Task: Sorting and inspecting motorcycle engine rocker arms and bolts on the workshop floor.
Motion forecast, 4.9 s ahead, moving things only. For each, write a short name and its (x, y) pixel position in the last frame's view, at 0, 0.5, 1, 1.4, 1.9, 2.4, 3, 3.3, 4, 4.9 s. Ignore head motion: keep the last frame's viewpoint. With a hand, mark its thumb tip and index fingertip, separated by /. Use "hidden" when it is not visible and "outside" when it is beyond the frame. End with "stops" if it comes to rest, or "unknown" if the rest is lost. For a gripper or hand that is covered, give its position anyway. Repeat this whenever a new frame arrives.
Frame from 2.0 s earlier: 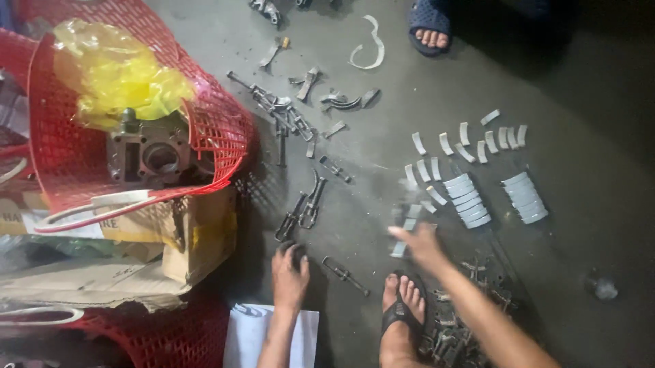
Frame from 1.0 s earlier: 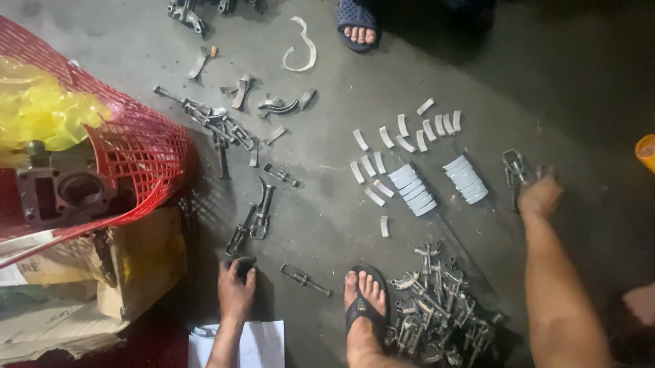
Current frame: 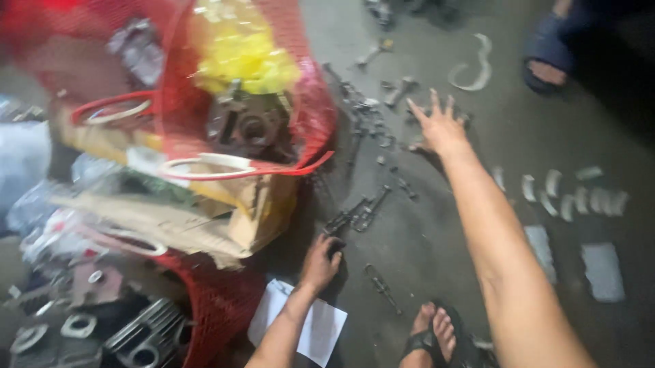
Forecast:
bunch of curved metal pieces: (431, 139) (429, 168) hidden hidden hidden hidden hidden hidden hidden hidden
dark curved metal piece: (477, 134) (477, 134) (477, 134) (477, 134) (477, 134) (477, 134) (477, 134) (477, 134) (477, 134) (462, 139)
bunch of long bolt clamps: (360, 110) (360, 110) (360, 110) (363, 105) (375, 107) (408, 182) (396, 189) (396, 189) (396, 189) (407, 176)
left hand: (340, 252)/(340, 243) (342, 249)/(343, 242) (371, 169)/(365, 137) (392, 113)/(371, 67) (391, 107)/(387, 75) (396, 203)/(405, 180) (337, 214)/(333, 195) (369, 247)/(377, 230) (340, 254)/(343, 244) (401, 186)/(392, 178)
right hand: (413, 152)/(408, 102) (432, 154)/(430, 147) (461, 287)/(475, 284) (434, 314)/(447, 315) (524, 204)/(537, 190) (441, 200)/(452, 175) (414, 216)/(423, 190) (514, 255)/(524, 247) (569, 282)/(576, 276) (435, 159)/(461, 127)

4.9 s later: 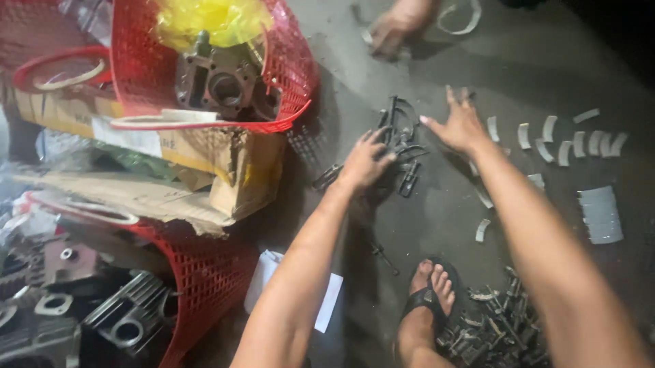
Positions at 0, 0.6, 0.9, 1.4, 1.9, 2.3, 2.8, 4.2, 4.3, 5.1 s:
grey metal rocker arm: (355, 17) (355, 17) (355, 17) (355, 17) (372, 89) (391, 166) (431, 233) hidden hidden hidden
bunch of long bolt clamps: (394, 145) (384, 155) (391, 161) (390, 171) stops
long bolt clamp: hidden hidden hidden hidden hidden hidden hidden (364, 216) (361, 214) (346, 216)
curved metal shoe with pale face: hidden hidden hidden hidden hidden hidden hidden (534, 247) (491, 247) (386, 224)
left hand: (388, 155)/(380, 147) (327, 182)/(321, 181) (365, 196)/(359, 189) (311, 197)/(309, 187) (317, 196)/(311, 190) (325, 212)/(319, 205) (313, 211)/(310, 202) (379, 213)/(375, 209) (375, 210)/(370, 206) (356, 215)/(353, 210)
right hand: (423, 126)/(448, 91) (419, 140)/(432, 101) (401, 151)/(416, 122) (376, 111)/(366, 70) (374, 120)/(376, 106) (393, 179)/(393, 159) (428, 239)/(429, 227) (545, 263)/(551, 247) (505, 264)/(512, 254) (399, 235)/(403, 223)

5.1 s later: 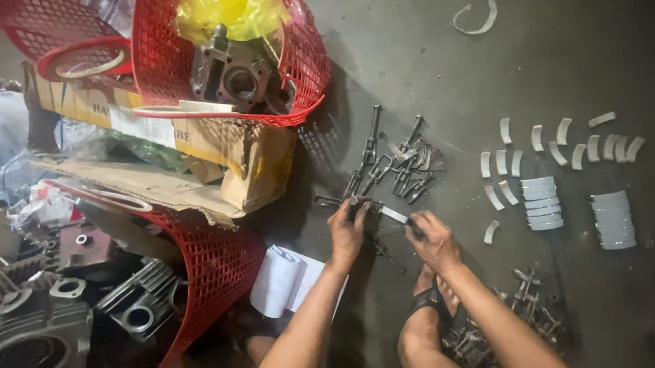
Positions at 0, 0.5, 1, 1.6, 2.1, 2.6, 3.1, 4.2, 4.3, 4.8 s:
long bolt clamp: (355, 206) (364, 210) (365, 208) (363, 207) (362, 207) (364, 208) (365, 207) (369, 202) (370, 202) (375, 201)
curved metal shoe with pale face: (395, 216) (387, 212) (386, 212) (385, 213) (381, 210) (384, 209) (382, 209) (386, 210) hidden hidden
pale curved lining strip: (491, 231) (491, 231) (491, 231) (489, 230) (389, 221) (388, 214) hidden (396, 221) (394, 213) (388, 207)
left hand: (366, 205)/(363, 200) (374, 209)/(371, 201) (372, 209)/(371, 199) (373, 209)/(369, 199) (372, 209)/(369, 199) (373, 208)/(370, 199) (372, 208)/(370, 198) (373, 205)/(371, 193) stops
right hand: (408, 227)/(413, 215) (397, 223)/(402, 207) (459, 230)/(475, 227) (481, 237)/(487, 243) (403, 228)/(395, 232) (399, 217)/(389, 222) (394, 209)/(390, 213) (407, 231)/(415, 224) (406, 223)/(413, 215) (391, 219)/(391, 199)

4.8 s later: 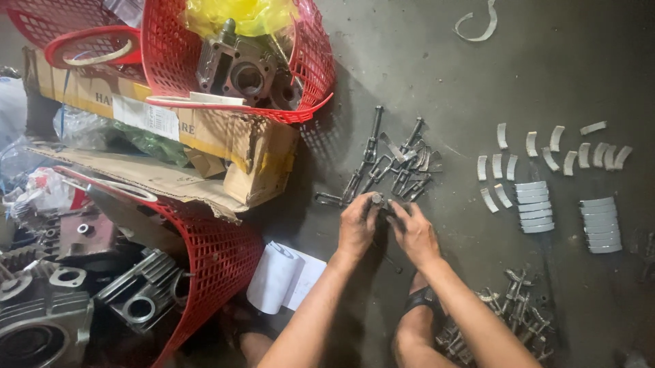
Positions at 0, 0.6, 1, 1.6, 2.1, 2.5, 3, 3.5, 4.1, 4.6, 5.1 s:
long bolt clamp: (376, 201) (375, 199) (367, 196) (362, 199) (374, 202) (375, 200) (386, 210) (395, 231) (377, 249) (381, 248) (377, 244)
left hand: (377, 204)/(376, 194) (375, 204)/(373, 193) (376, 201)/(367, 189) (369, 204)/(366, 189) (375, 209)/(376, 193) (370, 212)/(376, 182) (386, 214)/(350, 181) (386, 229)/(374, 208) (372, 259)/(370, 231) (371, 265)/(372, 230) (369, 260)/(366, 225)
right hand: (391, 219)/(391, 200) (393, 216)/(395, 202) (392, 217)/(394, 203) (390, 218)/(392, 203) (385, 217)/(385, 205) (380, 213)/(383, 193) (390, 216)/(396, 203) (406, 241)/(410, 235) (389, 259)/(391, 245) (386, 250)/(388, 244) (384, 248)/(386, 243)

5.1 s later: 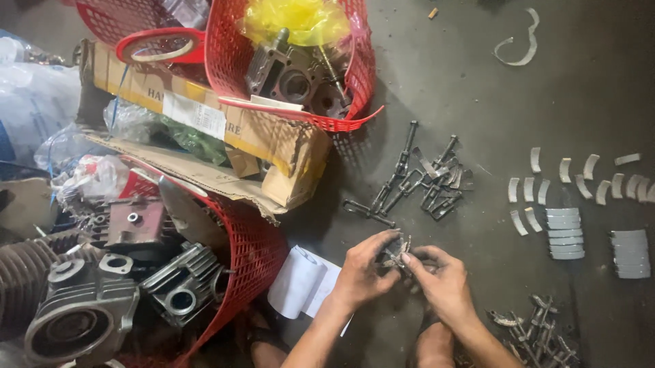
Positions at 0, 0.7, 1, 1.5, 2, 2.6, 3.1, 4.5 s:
long bolt clamp: (401, 254) (407, 261) (407, 262) (412, 262) (410, 263) (411, 266) (413, 270) (425, 270)
left hand: (394, 268)/(394, 233) (391, 265)/(392, 228) (390, 264)/(391, 227) (393, 264)/(391, 225) (393, 265)/(391, 227) (394, 268)/(395, 232) (395, 271)/(397, 236) (409, 286)/(426, 248)
right hand: (408, 258)/(408, 254) (416, 278)/(417, 271) (417, 278)/(423, 269) (421, 278)/(427, 264) (426, 275)/(425, 271) (424, 284)/(427, 276) (433, 279)/(430, 292) (436, 264)/(431, 256)

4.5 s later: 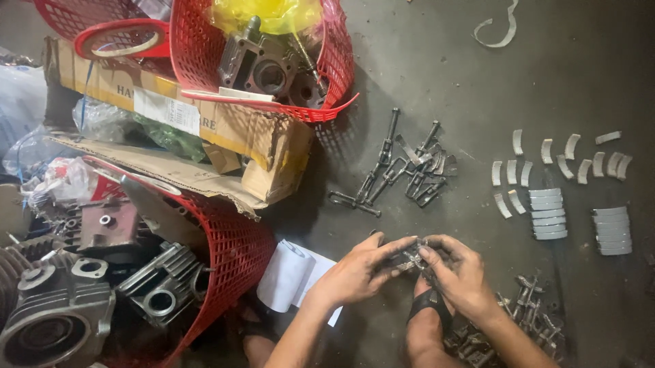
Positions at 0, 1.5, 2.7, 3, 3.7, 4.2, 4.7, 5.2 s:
long bolt clamp: (413, 259) (409, 260) (395, 263) (393, 263) (382, 263) (371, 241) (391, 252) (393, 260)
left hand: (397, 275)/(413, 237) (396, 274)/(406, 234) (386, 262)/(384, 224) (391, 258)/(367, 203) (372, 257)/(374, 225) (360, 245)/(353, 214) (376, 259)/(381, 226) (384, 270)/(394, 238)
right hand: (424, 252)/(420, 245) (414, 249)/(412, 242) (420, 273)/(419, 275) (414, 285)/(423, 274) (423, 258)/(409, 266) (395, 245)/(398, 232) (409, 256)/(424, 240) (410, 255)/(426, 251)

